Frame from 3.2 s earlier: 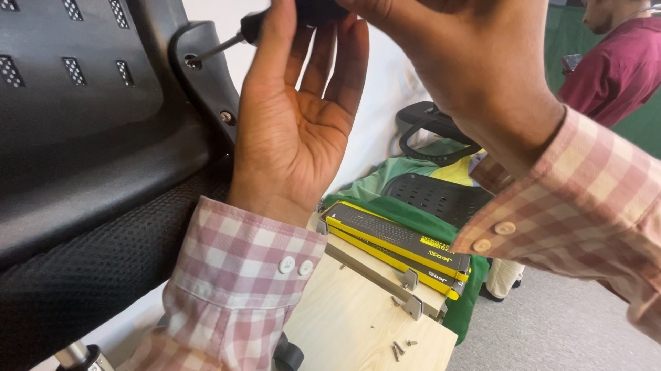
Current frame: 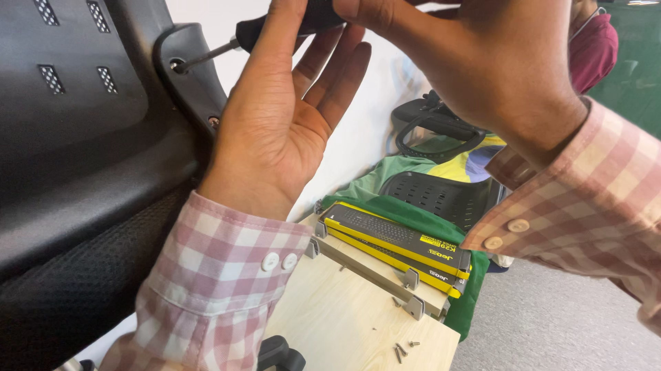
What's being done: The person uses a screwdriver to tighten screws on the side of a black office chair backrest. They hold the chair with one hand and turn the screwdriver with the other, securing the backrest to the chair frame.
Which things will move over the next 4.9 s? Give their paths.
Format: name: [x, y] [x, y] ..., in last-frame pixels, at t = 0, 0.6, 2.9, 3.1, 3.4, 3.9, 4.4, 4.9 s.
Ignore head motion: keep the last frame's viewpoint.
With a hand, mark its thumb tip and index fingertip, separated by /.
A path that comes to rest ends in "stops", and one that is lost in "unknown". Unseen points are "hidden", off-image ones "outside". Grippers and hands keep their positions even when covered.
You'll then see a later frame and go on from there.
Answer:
black-handled screwdriver: [266, 29] [274, 35] [236, 25] [238, 22] [246, 29] [264, 48] [258, 36] [266, 34]
left hand: outside/[316, 11] outside/[328, 15] [255, 4]/[278, 28] [241, 10]/[269, 23] [250, 9]/[272, 28] [303, 148]/[341, 151] [233, 190]/[248, 180] [237, 188]/[255, 174]

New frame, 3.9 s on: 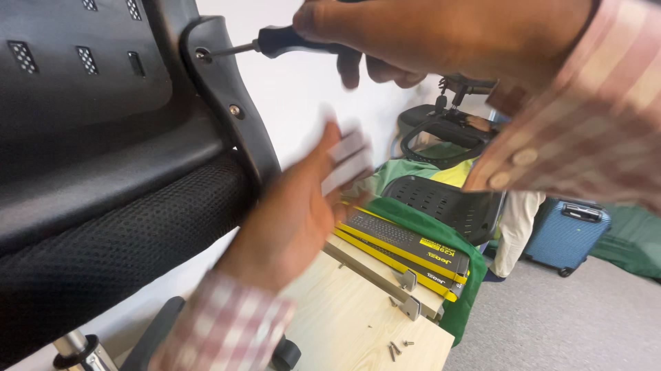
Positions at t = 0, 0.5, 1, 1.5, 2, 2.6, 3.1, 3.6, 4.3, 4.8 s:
black-handled screwdriver: [294, 39] [289, 28] [297, 26] [304, 24] [303, 47] [326, 34] [384, 24] outside outside outside
left hand: [325, 136]/[358, 143] [252, 176]/[267, 168] [256, 175]/[273, 163] [260, 174]/[275, 163] [266, 182]/[280, 171] [320, 143]/[312, 131] [267, 111]/[243, 98] [266, 63]/[255, 50] [281, 82]/[210, 70] [288, 111]/[204, 80]
right hand: [326, 25]/[344, 39] [311, 51]/[314, 44] unknown

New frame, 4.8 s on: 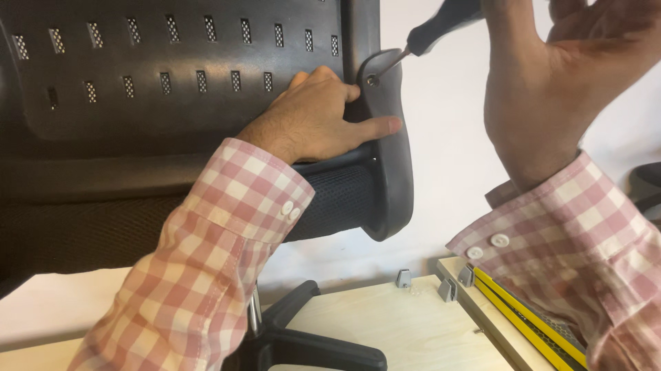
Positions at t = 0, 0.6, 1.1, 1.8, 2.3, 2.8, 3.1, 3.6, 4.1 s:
black-handled screwdriver: [439, 25] [443, 30] [439, 36] [447, 36] [452, 37] [453, 49] [456, 45] [451, 49] [456, 45]
right hand: [533, 11]/outside [511, 32]/outside [478, 29]/outside [481, 9]/[518, 19] [494, 35]/[536, 11] [497, 45]/[536, 44] [500, 48]/[525, 34] [477, 40]/[514, 55] [520, 17]/[542, 7]

